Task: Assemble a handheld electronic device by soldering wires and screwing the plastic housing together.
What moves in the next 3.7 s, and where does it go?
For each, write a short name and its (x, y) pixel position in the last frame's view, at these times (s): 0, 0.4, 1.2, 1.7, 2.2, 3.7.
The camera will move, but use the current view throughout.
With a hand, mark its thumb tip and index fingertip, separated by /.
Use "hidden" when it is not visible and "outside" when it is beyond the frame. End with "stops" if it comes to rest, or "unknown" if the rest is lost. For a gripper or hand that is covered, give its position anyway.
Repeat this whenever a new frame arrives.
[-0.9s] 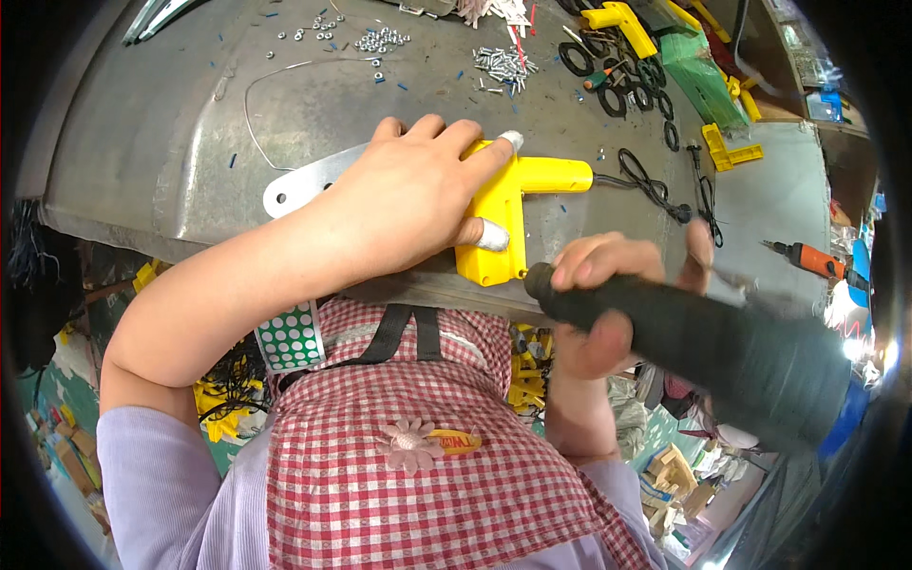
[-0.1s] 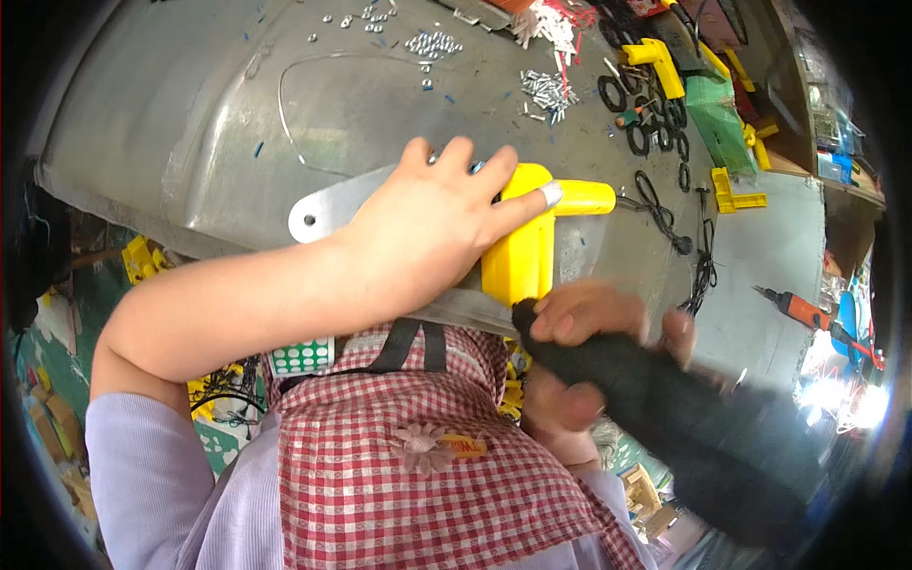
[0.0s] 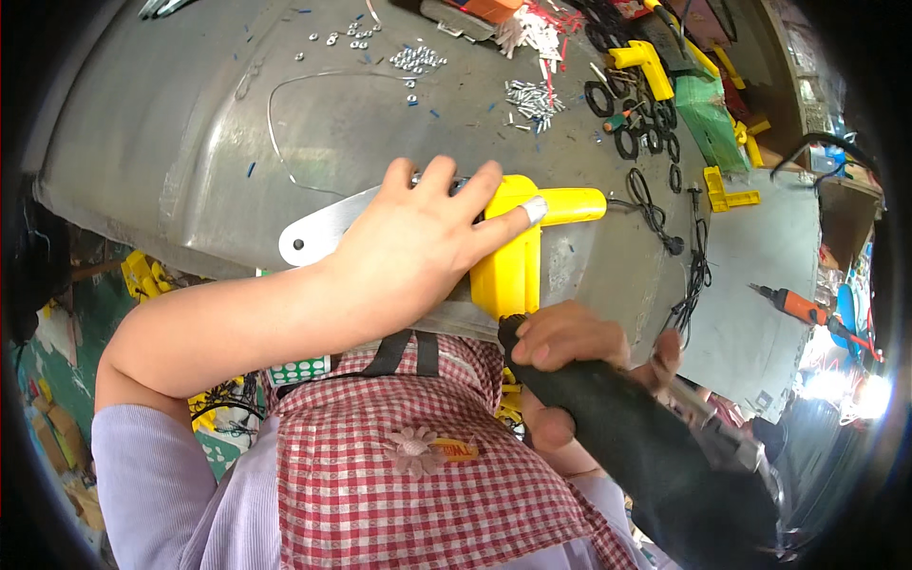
yellow pipe welder with metal plate and cord: (507, 228) (507, 292) (500, 292) (504, 286) (499, 284) (495, 275)
dark green electric screwdriver: (648, 442) (717, 304) (698, 286) (656, 295) (623, 301) (628, 303)
left hand: (452, 247)/(527, 207) (463, 307)/(522, 293) (459, 311)/(506, 300) (450, 323)/(487, 240) (444, 303)/(483, 215) (437, 244)/(433, 228)
right hand: (561, 451)/(688, 321) (662, 342)/(712, 210) (661, 338)/(708, 179) (725, 321)/(710, 258) (684, 306)/(671, 276) (687, 318)/(679, 284)

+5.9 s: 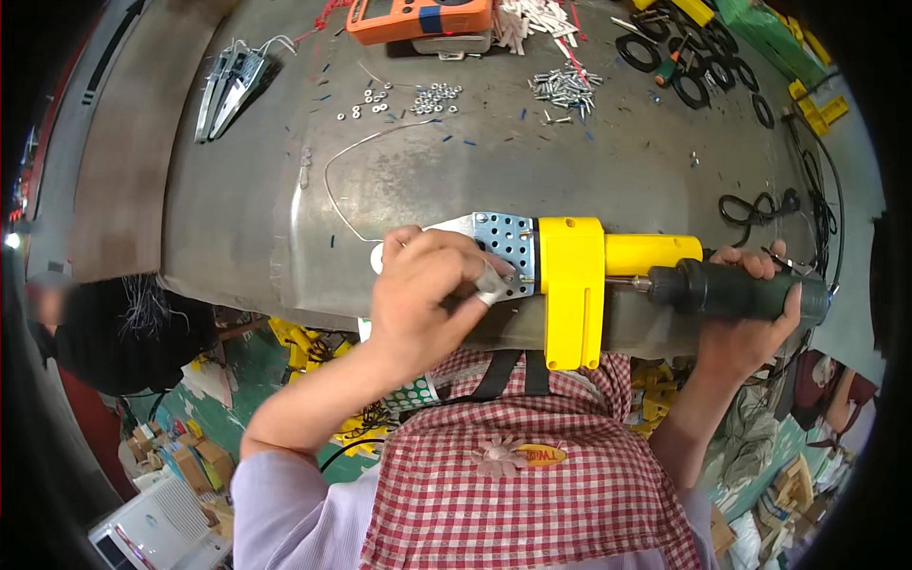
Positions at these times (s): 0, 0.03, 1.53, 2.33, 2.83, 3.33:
yellow pipe welder with metal plate and cord: (570, 256) (570, 258) (561, 255) (554, 256) (318, 158) (286, 156)
dark green electric screwdriver: (734, 291) (735, 292) (731, 295) (811, 278) stops
left hand: (471, 275)/(469, 267) (482, 284)/(482, 278) (498, 298)/(498, 276) (473, 302)/(485, 266) (266, 221)/(269, 210) (385, 364)/(380, 341)
right hand: (795, 290)/(779, 245) (796, 291)/(780, 244) (795, 295)/(778, 255) (813, 251)/(821, 243) (602, 100)/(607, 95) outside

